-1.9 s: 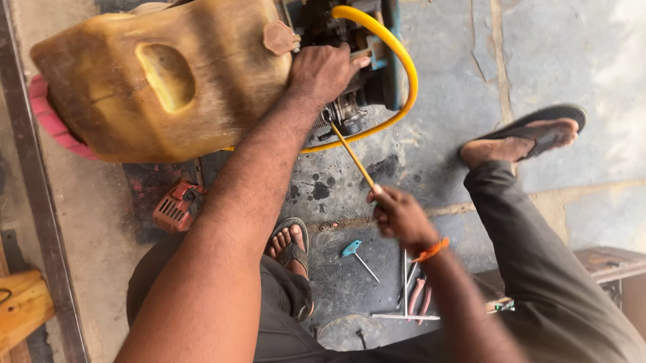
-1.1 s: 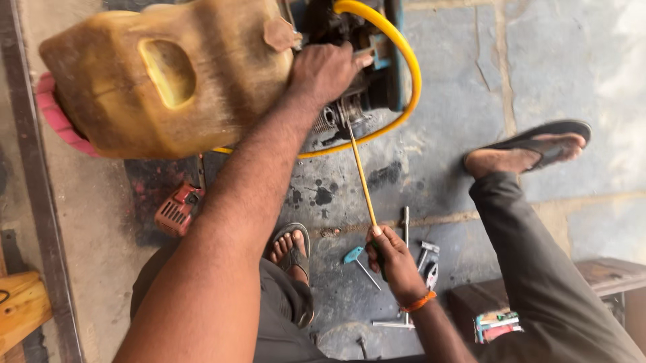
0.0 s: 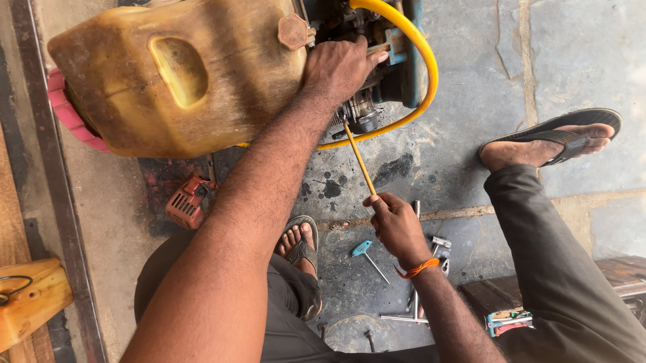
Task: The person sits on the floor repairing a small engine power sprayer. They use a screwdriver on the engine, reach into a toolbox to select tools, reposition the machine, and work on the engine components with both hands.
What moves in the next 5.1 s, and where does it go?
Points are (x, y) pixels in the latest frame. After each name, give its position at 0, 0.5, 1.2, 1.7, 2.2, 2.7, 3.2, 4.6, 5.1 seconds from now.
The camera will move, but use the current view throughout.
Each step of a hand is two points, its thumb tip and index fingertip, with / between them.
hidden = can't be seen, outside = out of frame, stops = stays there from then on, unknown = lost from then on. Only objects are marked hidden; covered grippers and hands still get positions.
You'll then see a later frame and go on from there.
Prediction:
long yellow screwdriver with green handle: (367, 178) (377, 189) (373, 177) (373, 175) (365, 179) (378, 183) (380, 179) (368, 183) (373, 188)
right hand: (373, 198)/(363, 206) (387, 217)/(392, 223) (382, 197)/(386, 205) (379, 193)/(385, 201) (373, 213)/(379, 221) (386, 203)/(390, 202) (388, 198)/(391, 201) (375, 201)/(367, 216) (381, 213)/(377, 225)

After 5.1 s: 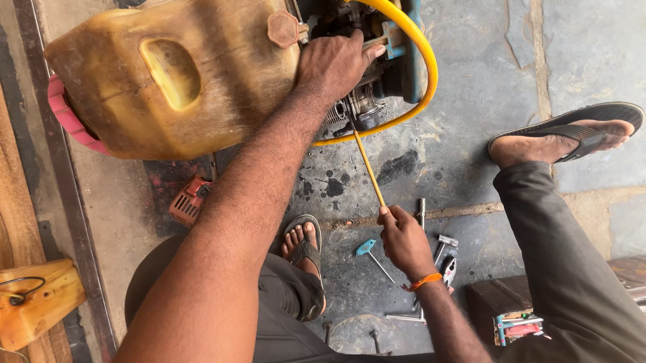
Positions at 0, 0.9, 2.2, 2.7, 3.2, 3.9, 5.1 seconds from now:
long yellow screwdriver with green handle: (376, 186) (370, 180) (422, 215) (442, 187) (415, 174) stops
left hand: (381, 51)/(351, 53) (378, 52)/(348, 52) (366, 63)/(355, 44) (345, 132)/(334, 125) (346, 142)/(339, 140) (335, 169)/(325, 170) (386, 138)/(381, 140)
right hand: (384, 212)/(381, 224) (374, 196)/(374, 211) (435, 238)/(446, 244) (437, 211)/(446, 212) (350, 136)/(393, 128) (344, 128)/(379, 129) (407, 220)/(423, 216)

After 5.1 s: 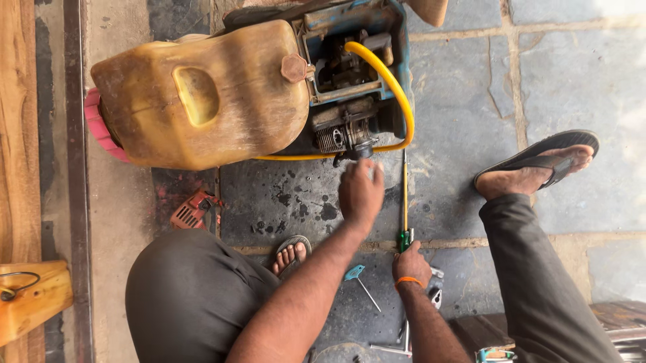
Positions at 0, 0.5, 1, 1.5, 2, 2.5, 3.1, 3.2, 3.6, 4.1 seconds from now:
power sprayer with yellow tank: (256, 93) (256, 93) (255, 90) (273, 98) (298, 116) (303, 116) stops
long yellow screwdriver with green handle: (406, 202) (370, 214) (349, 182) (376, 240) (441, 246) (389, 297) (366, 238) (366, 235) (382, 224) (366, 240)
left hand: (379, 169)/(375, 170) (365, 88)/(347, 76) (377, 97)/(344, 101) (385, 148)/(357, 144) (389, 162)/(379, 144) (304, 75)/(258, 46) (310, 87)/(269, 65) (310, 89)/(268, 65) (309, 91)/(263, 68) (306, 92)/(263, 69)
right hand: (397, 251)/(412, 248) (389, 233)/(386, 236) (326, 204)/(348, 183) (361, 230)/(377, 233) (434, 250)/(434, 250) (418, 331)/(423, 310) (385, 257)/(399, 248) (387, 253)/(407, 248) (404, 240)/(422, 247) (384, 260)/(391, 263)

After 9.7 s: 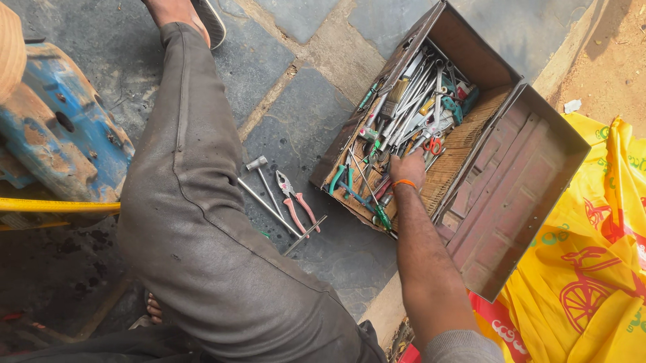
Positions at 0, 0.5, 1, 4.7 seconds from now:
right hand: (394, 157)/(422, 149) (403, 155)/(413, 156) (348, 136)/(386, 140) (338, 149)/(379, 148)

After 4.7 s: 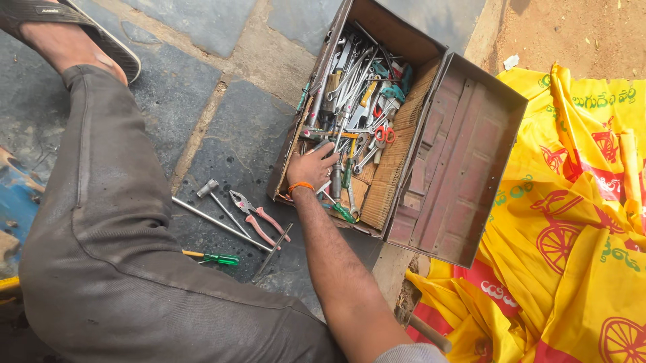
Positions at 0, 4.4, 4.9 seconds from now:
right hand: (295, 153)/(334, 144) (317, 167)/(324, 149) (369, 124)/(396, 116)

